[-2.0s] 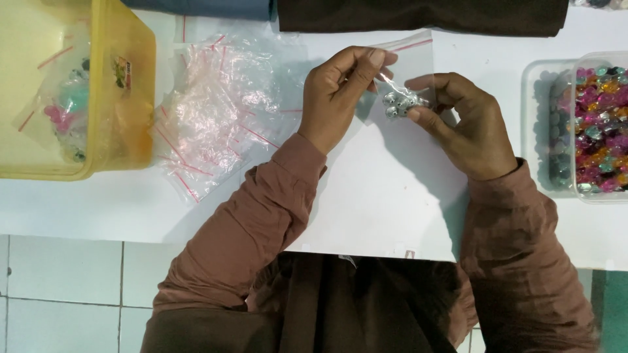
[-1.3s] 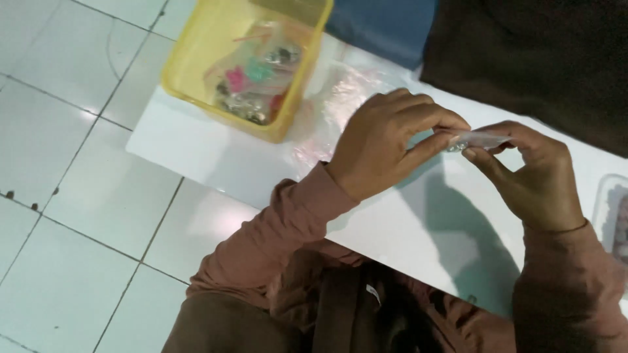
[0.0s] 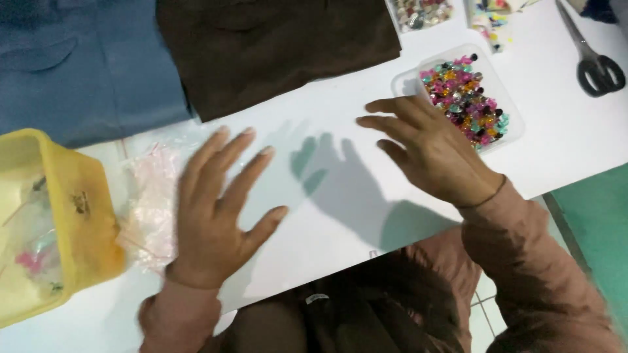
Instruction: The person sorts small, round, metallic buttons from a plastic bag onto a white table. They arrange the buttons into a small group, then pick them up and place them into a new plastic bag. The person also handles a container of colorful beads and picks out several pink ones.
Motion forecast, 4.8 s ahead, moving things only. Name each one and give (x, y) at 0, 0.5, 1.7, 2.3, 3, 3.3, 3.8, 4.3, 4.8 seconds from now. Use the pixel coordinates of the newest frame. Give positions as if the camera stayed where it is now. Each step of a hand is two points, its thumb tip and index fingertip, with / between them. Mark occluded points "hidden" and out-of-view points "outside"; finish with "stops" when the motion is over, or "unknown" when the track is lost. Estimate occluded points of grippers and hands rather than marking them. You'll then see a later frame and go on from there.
left hand: (285, 210)/(269, 151) (445, 157)/(448, 136) (438, 151)/(451, 137) (438, 151)/(454, 135) (424, 108)/(439, 108) (445, 104)/(452, 101) (436, 109)/(446, 101) (426, 111)/(435, 115) (471, 100)/(476, 88)
right hand: (376, 144)/(360, 121) (465, 107)/(444, 108) (434, 103)/(423, 80) (460, 115)/(452, 113) (459, 102)/(460, 101) (473, 91)/(465, 85) (452, 116)/(442, 111) (483, 93)/(472, 85) (509, 82)/(489, 70)

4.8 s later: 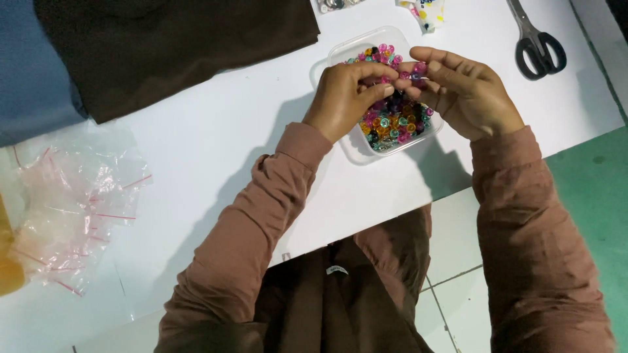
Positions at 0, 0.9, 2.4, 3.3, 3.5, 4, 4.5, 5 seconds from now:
bunch of pink beads: (414, 74) (386, 74) (245, 140) stops
black bead: hidden hidden (217, 140) hidden hidden (212, 145) (232, 132) hidden
pink bead: hidden hidden hidden (388, 70) (323, 105) (258, 135) stops
left hand: (392, 90)/(398, 76) (389, 73)/(396, 56) (338, 88)/(349, 67) (287, 89)/(295, 77) (227, 111)/(236, 99) (230, 149)/(226, 133) (249, 136)/(242, 115) (406, 119)/(410, 126)
right hand: (429, 69)/(411, 54) (411, 81)/(402, 71) (410, 63)/(394, 53) (385, 73)/(379, 64) (319, 108)/(306, 100) (263, 114)/(248, 107) (337, 112)/(326, 99) (431, 110)/(426, 107)

